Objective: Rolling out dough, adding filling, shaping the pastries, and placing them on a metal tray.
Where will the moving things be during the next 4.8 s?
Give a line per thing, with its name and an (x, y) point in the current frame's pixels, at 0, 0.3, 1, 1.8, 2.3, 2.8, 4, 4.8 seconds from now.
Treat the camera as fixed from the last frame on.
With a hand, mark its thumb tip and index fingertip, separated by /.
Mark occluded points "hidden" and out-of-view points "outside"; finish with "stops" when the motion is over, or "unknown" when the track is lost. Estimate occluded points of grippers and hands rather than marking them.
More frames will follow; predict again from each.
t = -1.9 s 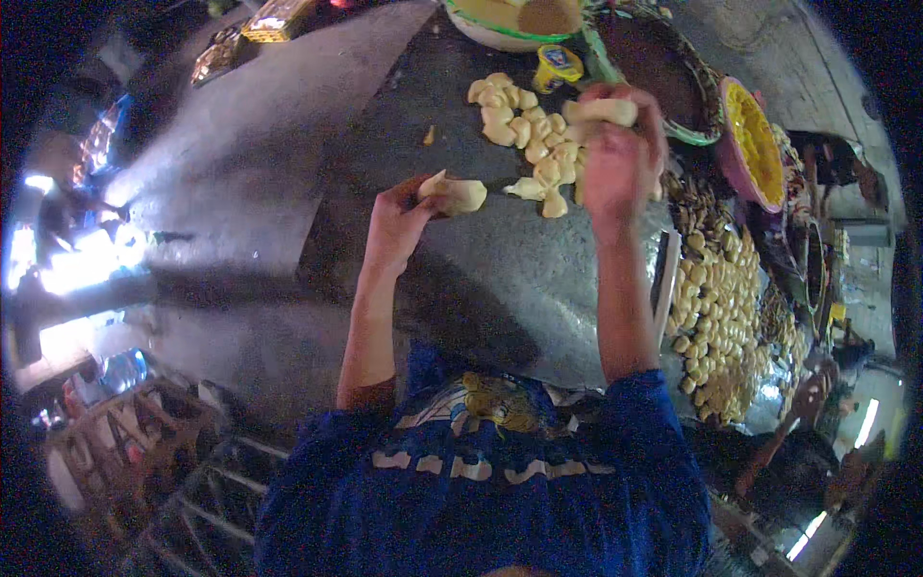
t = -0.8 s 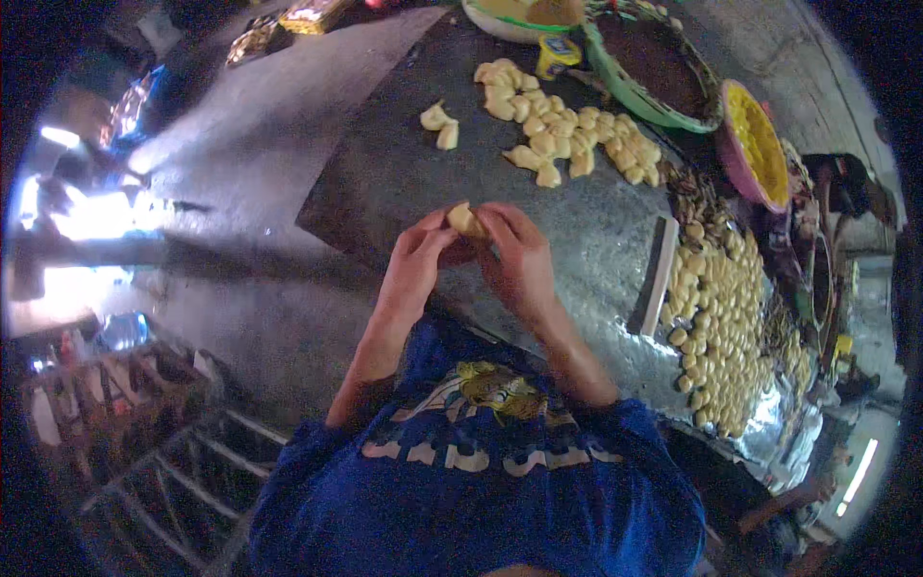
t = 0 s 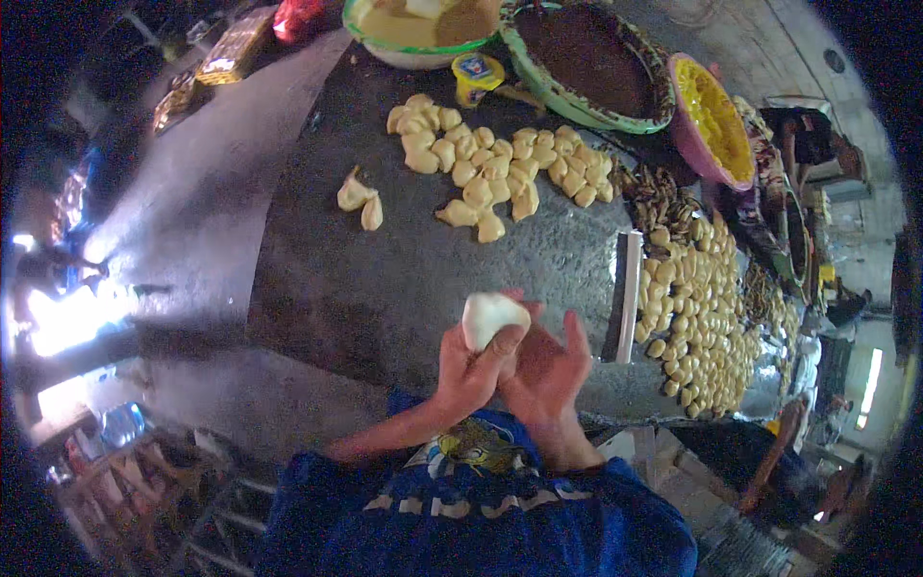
dough piece: (493, 316) (594, 40) (587, 72) (352, 277) (347, 266) (408, 279) (505, 324) (486, 337)
small brown filling slice: hidden hidden hidden (331, 168) (343, 184) (381, 288) hidden hidden
left hand: (520, 333)/(520, 305) (430, 279)/(440, 236) (412, 270)/(429, 258) (321, 294)/(335, 270) (311, 285)/(326, 255) (363, 279)/(387, 265) (479, 336)/(496, 331) (465, 356)/(463, 341)
right hand: (572, 311)/(522, 294) (585, 29)/(595, 44) (572, 54)/(576, 40) (372, 161)/(358, 150) (386, 172)/(387, 164) (427, 305)/(398, 293) (531, 337)/(537, 315) (526, 371)/(530, 353)

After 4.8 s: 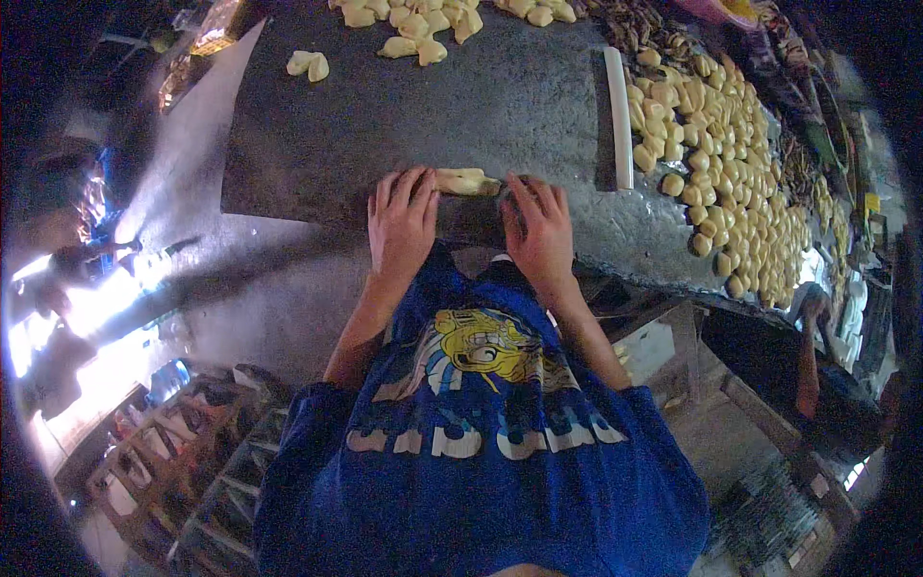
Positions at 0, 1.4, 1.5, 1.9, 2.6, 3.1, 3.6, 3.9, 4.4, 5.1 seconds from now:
dough piece: (464, 182) (464, 189) (464, 189) (464, 189) (471, 175) (492, 155) (528, 195) (531, 234) (544, 229) (432, 170)
white rolling pin: (620, 118) (448, 173) (450, 168) (467, 139) (556, 122) stops
left hand: (434, 196)/(430, 179) (434, 193)/(418, 145) (436, 179)/(418, 132) (448, 107)/(431, 66) (449, 178)/(440, 167) (470, 145)/(481, 138) (512, 191)/(516, 181) (507, 232)/(513, 215) (506, 190)/(519, 181) (392, 168)/(392, 159)
right hand: (507, 209)/(507, 185) (492, 187)/(482, 146) (486, 171)/(490, 129) (490, 103)/(505, 68) (506, 181)/(513, 159) (508, 177)/(515, 183) (538, 220)/(549, 211) (563, 275)/(564, 257) (584, 301)/(587, 284) (459, 189)/(474, 175)

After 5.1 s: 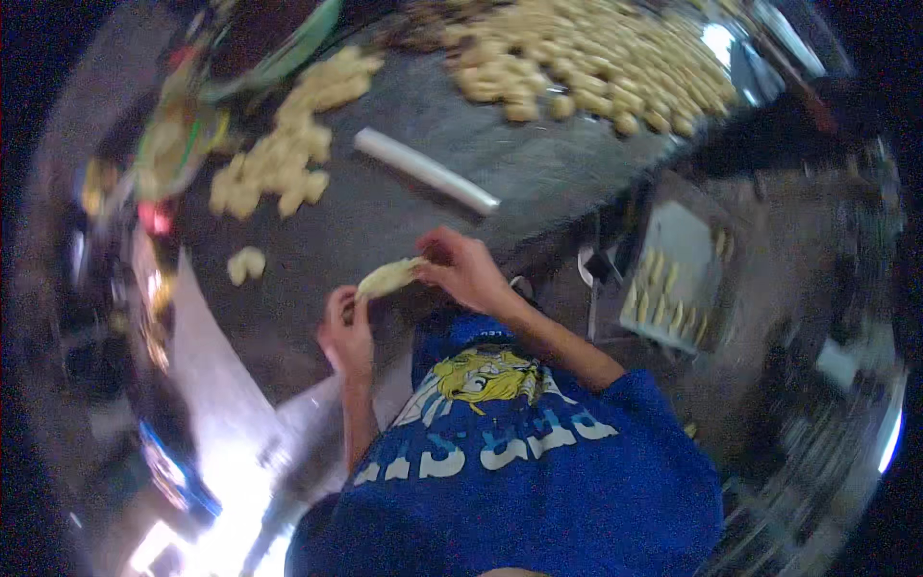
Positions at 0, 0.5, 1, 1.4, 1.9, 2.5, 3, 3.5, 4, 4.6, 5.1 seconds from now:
white rolling pin: (427, 170) (427, 170) (414, 177) (382, 288) (365, 271) (363, 255) (388, 297) (384, 293) (395, 306) (402, 307) (380, 281)
left hand: (362, 301)/(356, 294) (381, 319)/(364, 302) (399, 322)/(365, 305) (390, 351)/(351, 342) (357, 275)/(314, 259) (330, 252)/(286, 239) (374, 320)/(347, 305) (364, 313)/(337, 295) (374, 327)/(349, 305) (383, 330)/(364, 314) (356, 290)/(323, 274)
right hand: (418, 275)/(419, 254) (436, 281)/(416, 263) (445, 196)/(431, 162) (424, 276)/(385, 271) (384, 244)/(356, 212) (417, 231)/(386, 216) (448, 277)/(415, 253) (432, 257)/(400, 248) (443, 266)/(407, 263) (447, 267)/(418, 261) (410, 252)/(385, 233)

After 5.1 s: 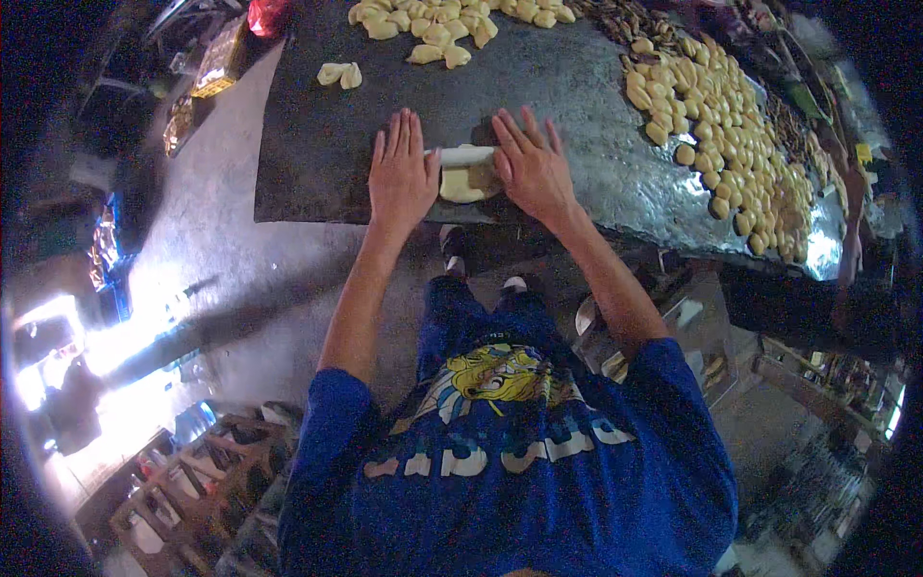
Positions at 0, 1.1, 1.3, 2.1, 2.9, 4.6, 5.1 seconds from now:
dough piece: (467, 177) (467, 177) (467, 177) (469, 168) (470, 140) (314, 151) (314, 151)
dough piece: (350, 76) (350, 76) (350, 76) (350, 76) (350, 76) hidden (385, 78)
white rolling pin: (466, 156) (466, 185) (465, 189) (617, 82) stops
left hand: (431, 153)/(413, 119) (439, 195)/(421, 159) (433, 207)/(425, 170) (453, 204)/(446, 189) (421, 86)/(406, 65) (361, 112)/(341, 87) (398, 70)/(397, 53)
right hand: (504, 157)/(497, 125) (517, 211)/(510, 168) (522, 202)/(508, 166) (506, 201)/(495, 182) (524, 103)/(535, 92) (375, 128)/(379, 119) (467, 26)/(398, 38)

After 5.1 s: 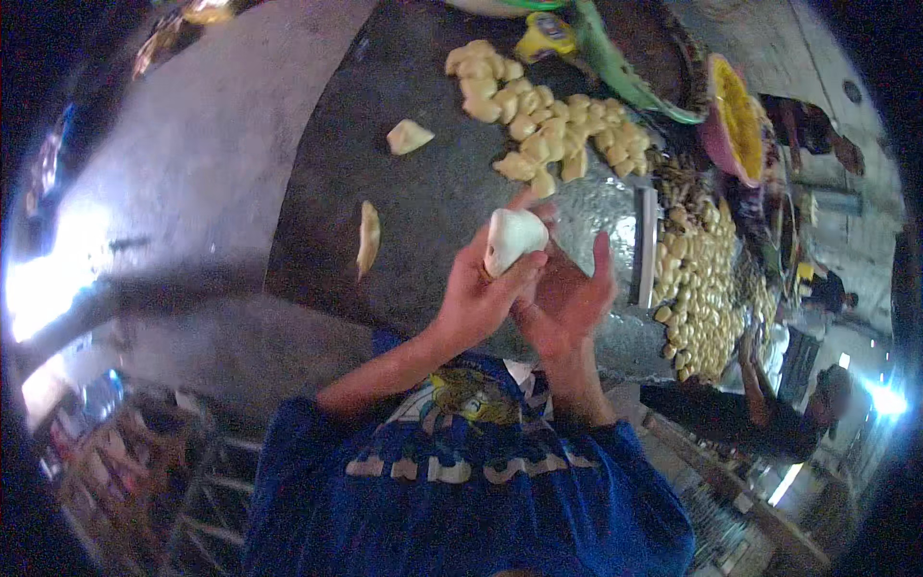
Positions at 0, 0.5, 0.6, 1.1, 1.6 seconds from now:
dough piece: (513, 238) (574, 178) (584, 167) (627, 126) (513, 293)
left hand: (541, 254)/(537, 215) (464, 242)/(475, 227) (458, 240)/(468, 225) (495, 220)/(511, 210) (495, 284)/(500, 281)
right hand: (614, 235)/(557, 214) (621, 23)/(622, 31) (617, 22)/(623, 29) (645, 107)/(634, 98) (543, 295)/(521, 283)

